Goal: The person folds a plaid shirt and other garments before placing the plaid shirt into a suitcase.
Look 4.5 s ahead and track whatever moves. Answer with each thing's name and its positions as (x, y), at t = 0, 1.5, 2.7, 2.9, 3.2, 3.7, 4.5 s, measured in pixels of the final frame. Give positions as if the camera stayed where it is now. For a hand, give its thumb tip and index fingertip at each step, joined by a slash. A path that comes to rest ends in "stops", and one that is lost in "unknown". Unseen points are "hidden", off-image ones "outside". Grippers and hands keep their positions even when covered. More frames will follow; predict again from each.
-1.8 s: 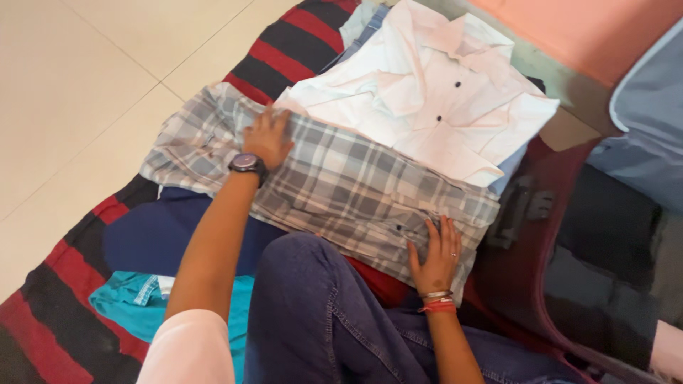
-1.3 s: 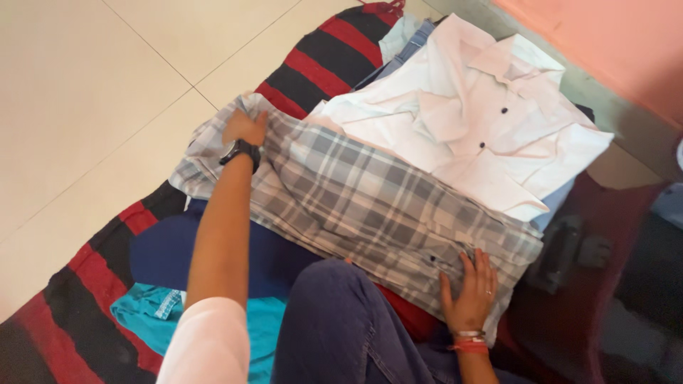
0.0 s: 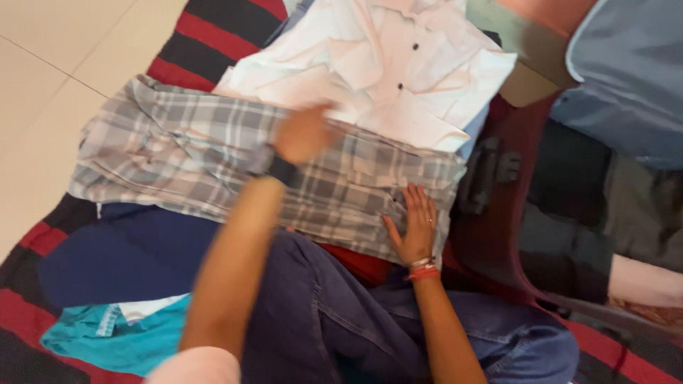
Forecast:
grey plaid shirt: (267, 158) (272, 178) (272, 176) (269, 173) stops
left hand: (340, 137)/(329, 120) (405, 199)/(418, 179) (421, 233)/(419, 217) (415, 237)/(413, 211) (410, 225)/(404, 208) (411, 222)/(418, 208) (458, 225)/(459, 216)
right hand: (389, 216)/(407, 190) (426, 229)/(441, 219) (423, 235)/(444, 215) (430, 241)/(447, 219) (431, 232)/(449, 225) (423, 227)/(449, 217) (434, 221)/(442, 213)

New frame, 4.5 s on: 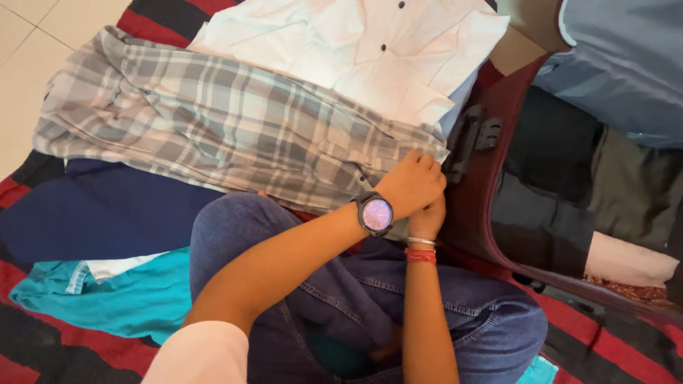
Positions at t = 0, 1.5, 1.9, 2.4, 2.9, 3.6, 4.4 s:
grey plaid shirt: (237, 130) (235, 130) (239, 128) (239, 130) (246, 133) (262, 124) (315, 124)
left hand: (430, 189)/(431, 180) (390, 174)/(412, 154) (400, 175)/(428, 160) (412, 180)/(409, 156) (414, 172)/(390, 140) (419, 130)/(414, 89) (463, 152)/(457, 103)
right hand: (412, 190)/(421, 182) (417, 197)/(441, 180) (392, 189)/(425, 174) (407, 188)/(418, 180) (375, 210)/(391, 177) (397, 233)/(413, 189) (324, 174)/(347, 144)

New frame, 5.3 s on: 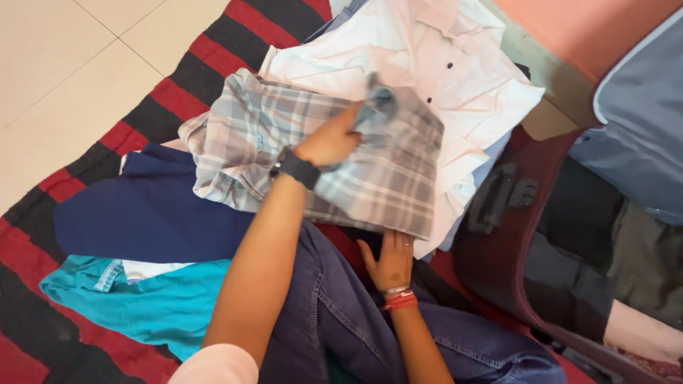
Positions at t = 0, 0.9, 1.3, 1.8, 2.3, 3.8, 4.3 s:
grey plaid shirt: (326, 155) (306, 157) (305, 158) (294, 154) (307, 150) (368, 153) (363, 151)
left hand: (361, 139)/(371, 100) (253, 141)/(233, 113) (279, 129)/(278, 100) (355, 172)/(352, 137) (362, 163)/(362, 129) (341, 128)/(323, 112) (361, 130)/(347, 131)
right hand: (361, 239)/(384, 223) (373, 241)/(370, 237) (379, 241)/(378, 236) (389, 205)/(399, 195) (387, 157)/(401, 149) (331, 211)/(338, 161) (328, 180)/(358, 142)

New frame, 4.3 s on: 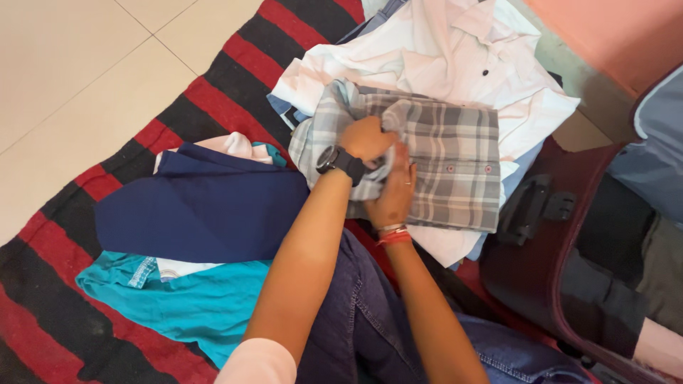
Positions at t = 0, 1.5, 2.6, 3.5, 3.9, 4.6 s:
grey plaid shirt: (400, 158) (405, 162) (410, 167) (399, 165) (429, 170) (423, 175)
left hand: (399, 136)/(384, 137) (372, 120)/(361, 129) (356, 113)/(343, 109) (406, 173)/(410, 145) (421, 193)/(441, 160) (387, 154)/(385, 154)
right hand: (364, 185)/(398, 148) (463, 170)/(473, 161) (335, 223)/(350, 165) (481, 183)/(488, 185) (519, 197)/(551, 189) (448, 251)/(472, 233)

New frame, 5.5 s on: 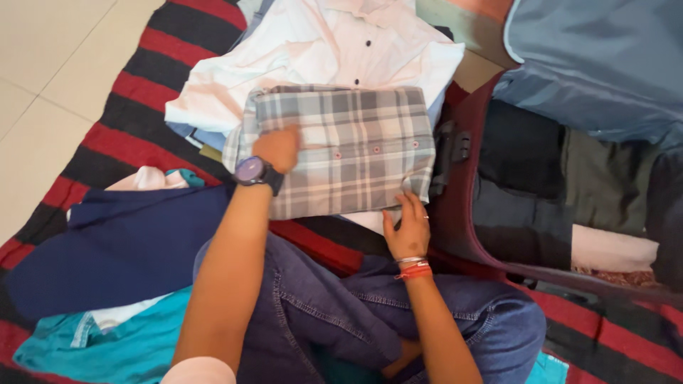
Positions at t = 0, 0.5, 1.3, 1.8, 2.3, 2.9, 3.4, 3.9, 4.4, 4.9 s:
grey plaid shirt: (335, 151) (332, 150) (325, 147) (316, 150) (315, 151) (319, 155) (334, 162) (339, 160) (333, 160) (290, 154)
left hand: (286, 145)/(287, 139) (301, 148)/(299, 142) (371, 147)/(355, 130) (375, 163)/(370, 150) (345, 163)/(354, 135) (366, 171)/(362, 145) (279, 104)/(272, 92) (309, 148)/(308, 146) (289, 138)/(288, 137) (341, 130)/(321, 110)
right hand: (385, 211)/(399, 192) (388, 216)/(416, 187) (333, 244)/(351, 201) (303, 244)/(301, 221) (284, 170)/(308, 138) (370, 212)/(393, 190) (397, 221)/(398, 210) (401, 211)/(397, 205) (406, 209)/(406, 198) (311, 209)/(316, 176)

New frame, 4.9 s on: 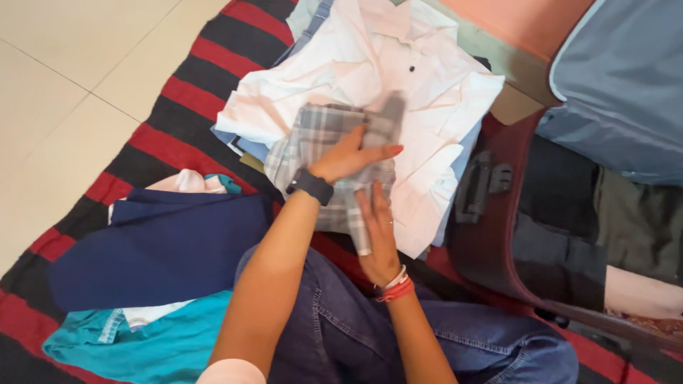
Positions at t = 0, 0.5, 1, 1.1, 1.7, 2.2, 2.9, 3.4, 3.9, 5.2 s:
grey plaid shirt: (339, 169) (331, 170) (332, 175) (335, 178) (385, 144) (396, 174) (396, 177) (422, 213) (445, 260) (633, 275)
left hand: (394, 149)/(369, 127) (306, 144)/(293, 116) (328, 166)/(318, 145) (329, 162)/(318, 146) (319, 104)/(351, 100) (337, 120)/(378, 112) (353, 129)/(396, 126) (384, 153)/(418, 165) (387, 213)/(396, 217) (594, 263)/(595, 239)
right hand: (356, 225)/(364, 192) (340, 203)/(362, 161) (360, 165)/(371, 161) (351, 166)/(356, 159) (353, 203)/(353, 160) (485, 207)/(516, 178) (459, 213)/(465, 184) (495, 242)/(491, 222) (515, 291)/(535, 261) outside

